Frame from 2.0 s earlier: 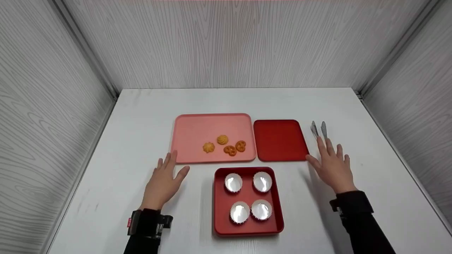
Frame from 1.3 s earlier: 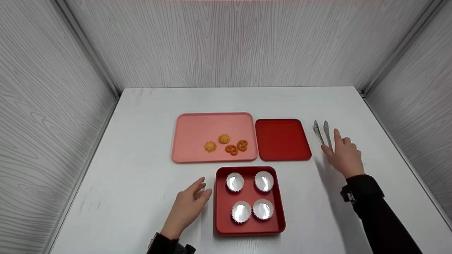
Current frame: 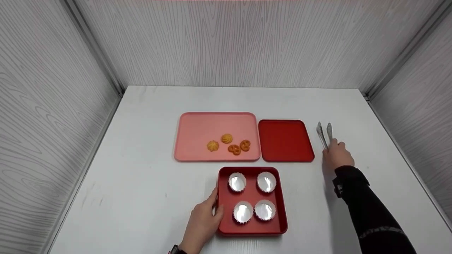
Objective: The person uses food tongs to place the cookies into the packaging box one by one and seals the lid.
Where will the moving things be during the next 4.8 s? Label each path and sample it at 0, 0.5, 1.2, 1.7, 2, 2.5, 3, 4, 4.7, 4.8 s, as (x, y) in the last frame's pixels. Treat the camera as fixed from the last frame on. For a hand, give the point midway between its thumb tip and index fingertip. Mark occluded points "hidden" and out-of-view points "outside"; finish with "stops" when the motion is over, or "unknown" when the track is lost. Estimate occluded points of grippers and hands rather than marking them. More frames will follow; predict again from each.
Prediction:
metal food tongs: (326, 138) (333, 131) (310, 132) (275, 141) (267, 145) (264, 149) (262, 149) (259, 148) (258, 143) (258, 143)
red square packaging box with foil cups: (252, 200) (252, 200) (252, 201) (252, 199) (252, 198) (252, 196) (251, 195) (251, 193) stops
left hand: (218, 193) (217, 193) (217, 192) (217, 190) (217, 189) (217, 187) (217, 187) (217, 185) stops
right hand: (325, 145) (333, 138) (310, 134) (281, 143) (272, 148) (266, 151) (262, 151) (259, 150) (261, 146) (261, 147)

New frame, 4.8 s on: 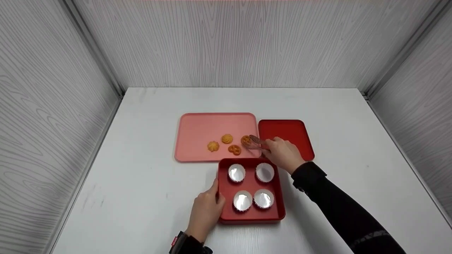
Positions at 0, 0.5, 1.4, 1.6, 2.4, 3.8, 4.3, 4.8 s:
metal food tongs: (258, 143) (256, 141) (256, 141) (256, 142) (268, 151) (278, 174) (277, 173) (279, 168)
pretzel-shaped cookie: (246, 140) (244, 139) (244, 139) (246, 139) (254, 145) (262, 169) (262, 173) (263, 175)
right hand: (261, 146) (256, 147) (256, 146) (257, 145) (273, 154) (283, 175) (284, 174) (285, 169)

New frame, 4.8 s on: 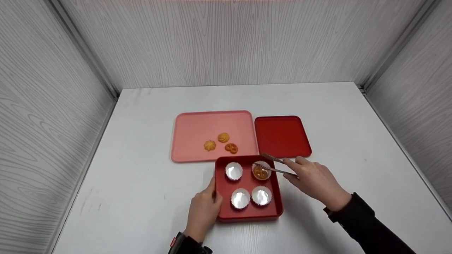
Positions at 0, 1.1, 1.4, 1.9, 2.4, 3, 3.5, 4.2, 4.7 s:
metal food tongs: (275, 166) (256, 147) (251, 145) stops
right hand: (281, 166) (260, 148) (253, 149) (248, 150) (246, 150) (247, 145) stops

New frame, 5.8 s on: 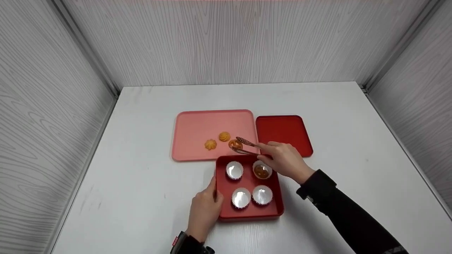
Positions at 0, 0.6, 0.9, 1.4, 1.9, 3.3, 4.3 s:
metal food tongs: (250, 148) (248, 160) (247, 164) (246, 168) (247, 169) (246, 167) (246, 142)
pretzel-shaped cookie: (235, 145) (234, 157) (233, 162) (234, 166) (235, 167) (233, 172) (233, 172)
right hand: (254, 149) (255, 161) (254, 165) (254, 169) (254, 169) (253, 167) (250, 144)

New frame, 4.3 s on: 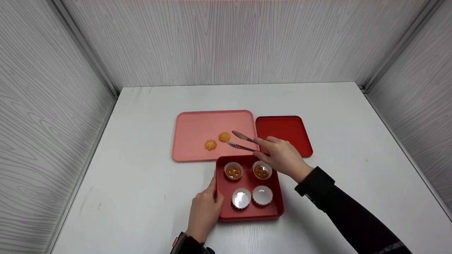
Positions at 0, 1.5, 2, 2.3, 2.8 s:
metal food tongs: (246, 143) (237, 137) (236, 138) (235, 138) hidden
right hand: (251, 145) (239, 138) stops

